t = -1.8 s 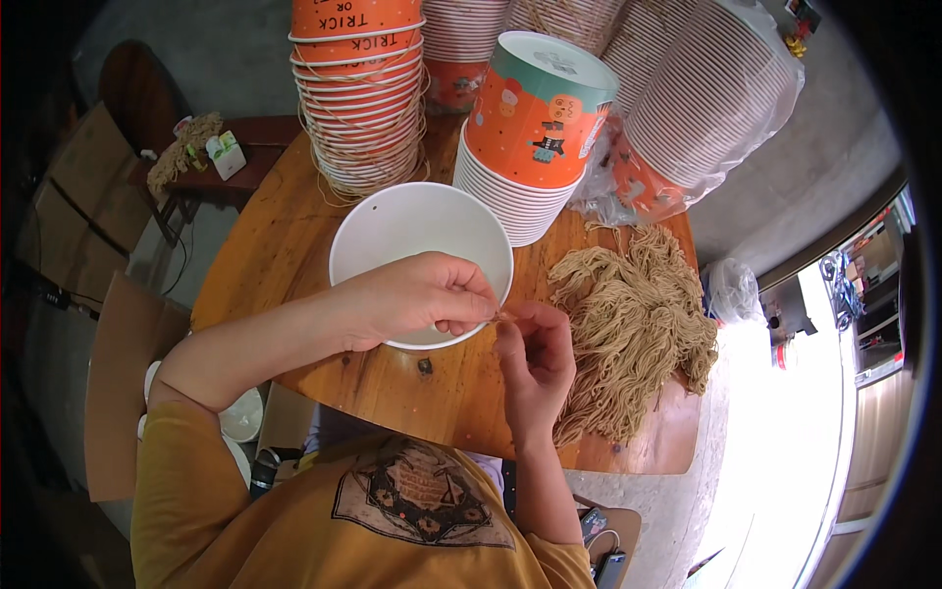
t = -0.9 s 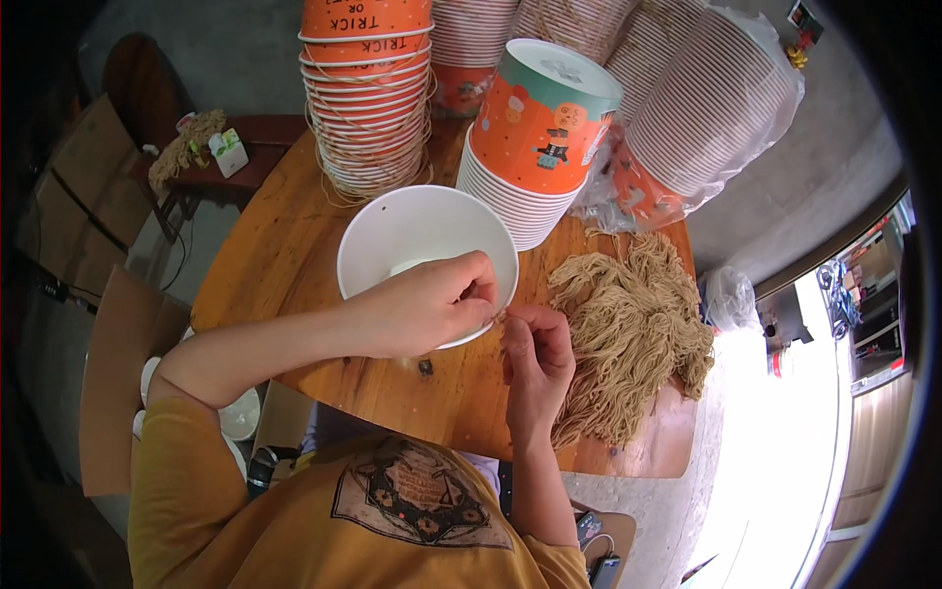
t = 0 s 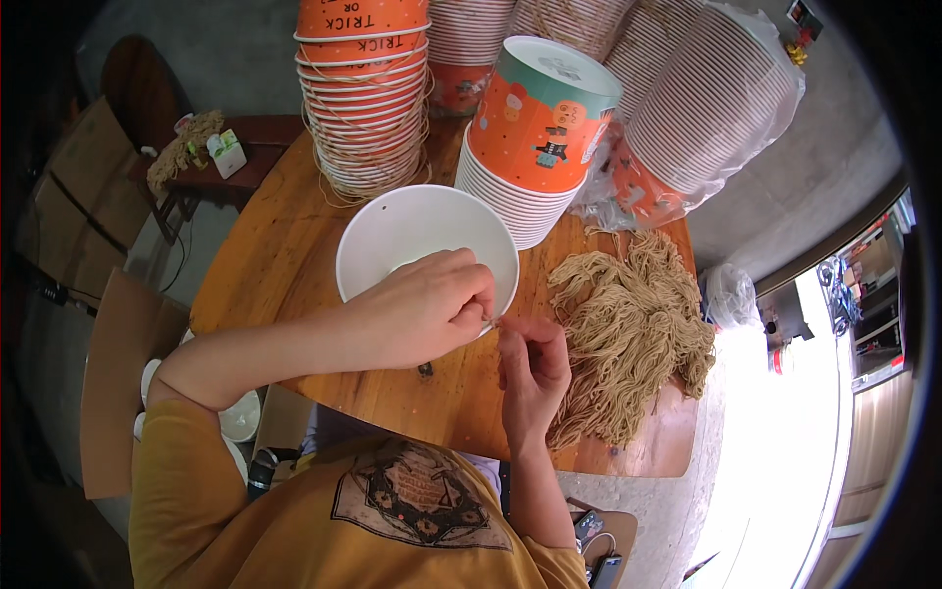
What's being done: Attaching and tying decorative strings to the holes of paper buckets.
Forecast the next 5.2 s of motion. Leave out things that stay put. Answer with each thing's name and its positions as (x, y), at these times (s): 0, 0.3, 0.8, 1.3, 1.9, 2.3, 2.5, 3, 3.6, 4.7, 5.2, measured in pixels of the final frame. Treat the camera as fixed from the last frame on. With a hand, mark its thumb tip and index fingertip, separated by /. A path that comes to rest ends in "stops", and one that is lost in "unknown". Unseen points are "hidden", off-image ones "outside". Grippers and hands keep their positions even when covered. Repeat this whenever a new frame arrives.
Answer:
orange Halloween paper bucket: (427, 250) (430, 252) (430, 252) (425, 246) (459, 286) (466, 281) (462, 275) (452, 270) (443, 278) (414, 272) (414, 272)
tan twine string: (495, 322) (503, 330) (496, 329) (496, 331) (441, 301) (434, 282) (443, 277) (434, 283) (474, 263) (470, 277) (486, 290)
left hand: (473, 316)/(475, 309) (478, 315)/(479, 313) (477, 312)/(477, 306) (472, 296)/(473, 288) (393, 328)/(398, 318) (419, 301)/(409, 293) (404, 303)/(400, 296) (393, 343)/(400, 333) (384, 280)/(371, 274) (448, 399)/(458, 368) (441, 418)/(437, 405)
right hand: (508, 331)/(509, 324) (495, 347)/(512, 324) (503, 337)/(514, 329) (502, 359)/(512, 355) (466, 281)/(473, 276) (450, 272)/(460, 272) (471, 258)/(483, 259) (464, 261)/(474, 264) (504, 228)/(506, 225) (550, 303)/(548, 285) (457, 417)/(459, 393)

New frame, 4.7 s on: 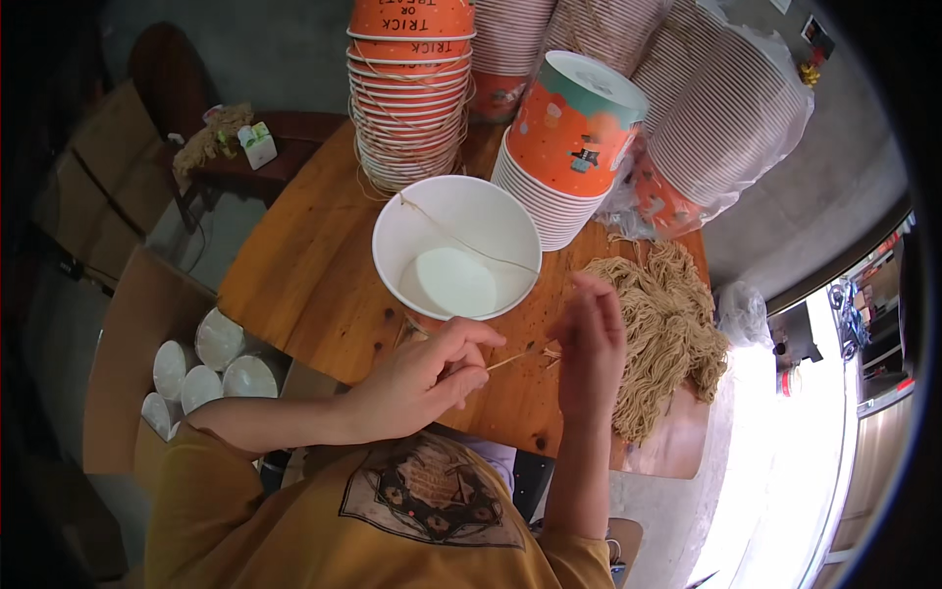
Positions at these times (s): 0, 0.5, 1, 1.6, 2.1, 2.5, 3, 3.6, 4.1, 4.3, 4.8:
orange Halloween paper bucket: (456, 253) (456, 253) (455, 260) (425, 267) (413, 265) (414, 267) (417, 257) (432, 249) stops
tan twine string: (508, 265) (520, 280) (514, 280) (481, 241) (480, 247) (481, 249) (463, 264) (500, 266) (508, 260) (508, 259) (504, 272)
left hand: (482, 379)/(493, 350) (472, 400)/(469, 386) (471, 317)/(481, 298) (417, 281)/(431, 262) (413, 301)/(439, 275) (424, 309)/(453, 274) (455, 312)/(471, 309) (477, 288)/(473, 286) (493, 291)/(502, 271) (496, 298)/(505, 292) (502, 278)/(504, 283)
right hand: (578, 294)/(577, 278) (485, 402)/(489, 378) (517, 363)/(517, 364) (465, 331)/(470, 330) (465, 313)/(482, 315) (467, 315)/(485, 315) (471, 322)/(485, 323) (499, 317)/(509, 308) (488, 316)/(499, 313) (487, 318)/(498, 313) (507, 310)/(508, 291)

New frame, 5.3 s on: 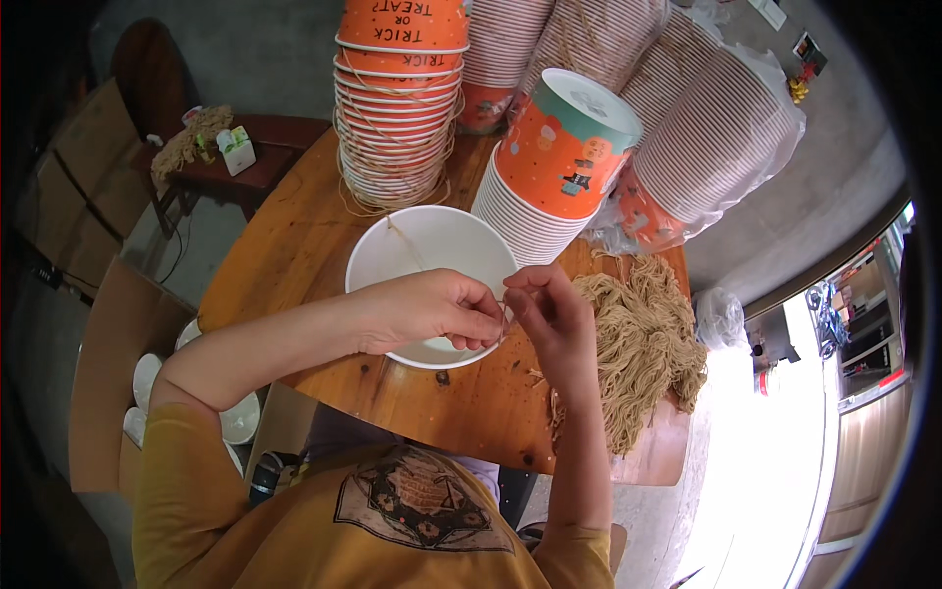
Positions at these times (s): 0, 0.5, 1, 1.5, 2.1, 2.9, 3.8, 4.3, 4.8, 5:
orange Halloween paper bucket: (433, 271) (433, 271) (434, 270) (439, 273) (446, 273) (461, 274) stops
tan twine string: (503, 305) (505, 300) (511, 305) (512, 313) (512, 320) (519, 310) stops
left hand: (498, 330)/(500, 337) (502, 327)/(502, 332) (507, 325)/(506, 328) (504, 331)/(510, 333) (501, 342)/(508, 323) (495, 334)/(492, 323) (501, 338)/(507, 308) stops
right hand: (515, 299)/(513, 289) (511, 338)/(521, 330) (507, 336)/(519, 333) (503, 345)/(515, 342) (521, 342)/(530, 329) (508, 340)/(522, 338) (516, 338)/(523, 334) (517, 345)/(532, 333) (515, 344)/(519, 335) (530, 341)/(525, 336)

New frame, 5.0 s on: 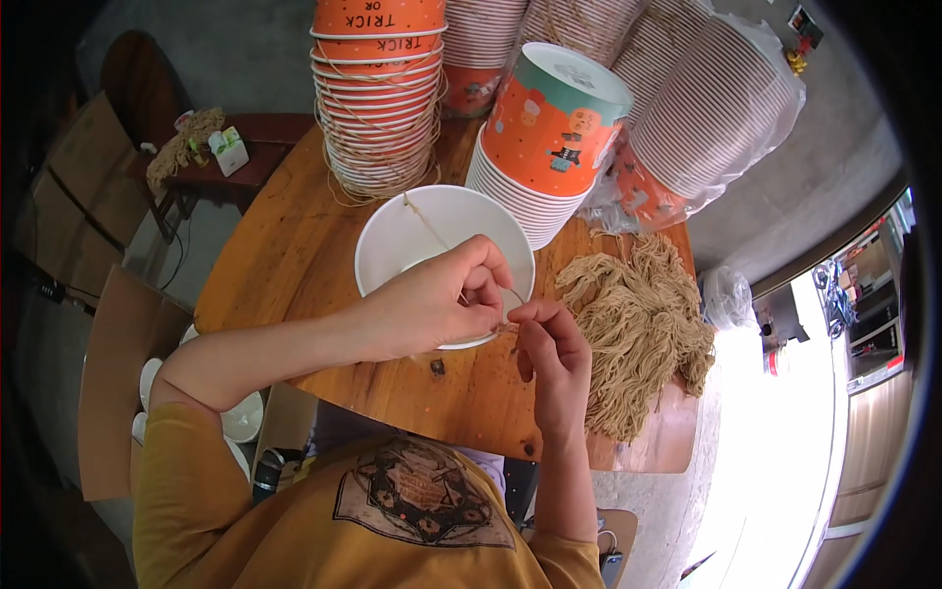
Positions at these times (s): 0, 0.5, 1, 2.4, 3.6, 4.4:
orange Halloween paper bucket: (445, 259) (443, 261) (447, 261) (479, 269) (462, 282) (311, 240)
tan twine string: (512, 294) (515, 297) (500, 287) (506, 283) (460, 300) hidden
left hand: (495, 321)/(501, 291) (493, 334)/(508, 297) (476, 321)/(475, 314) (444, 348)/(452, 336) (391, 318)/(403, 307) (343, 195)/(350, 199)
right hand: (522, 326)/(517, 321) (508, 328)/(510, 322) (508, 325)/(512, 319) (529, 320)/(535, 308) (468, 307)/(484, 285) (601, 142)/(624, 108)

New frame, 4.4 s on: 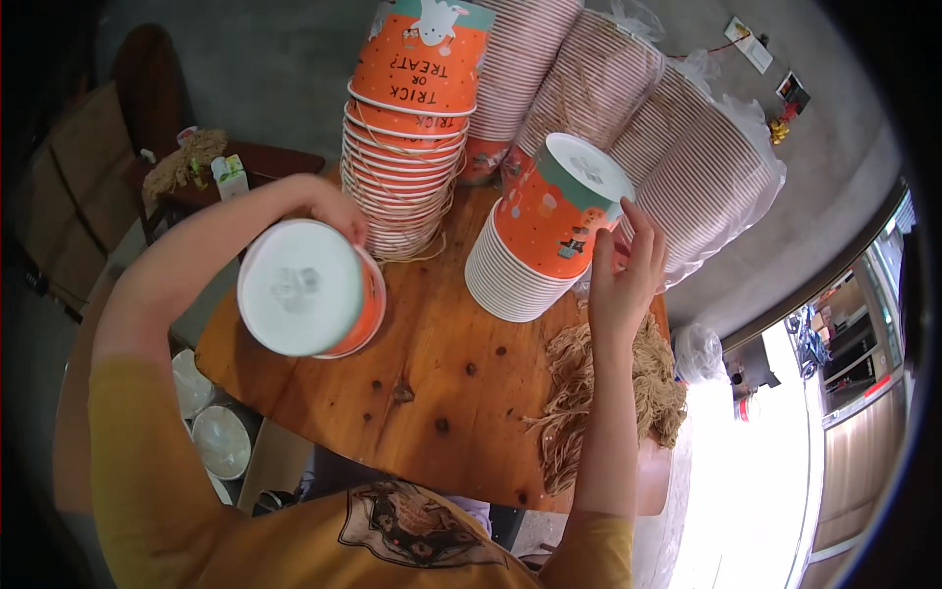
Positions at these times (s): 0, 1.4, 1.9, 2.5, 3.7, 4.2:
orange Halloween paper bucket: (561, 206) (621, 351) (551, 383) (532, 392) (517, 384) (528, 365)
left hand: (351, 252)/(355, 257) (551, 384)/(568, 348) (501, 415)/(515, 396) (479, 410)/(496, 397) (455, 390)/(464, 400) (478, 380)/(494, 372)
right hand: (603, 234)/(626, 205) (652, 412)/(671, 405) (580, 438)/(592, 428) (584, 420)/(584, 424) (575, 410)/(573, 415) (537, 426)/(550, 424)

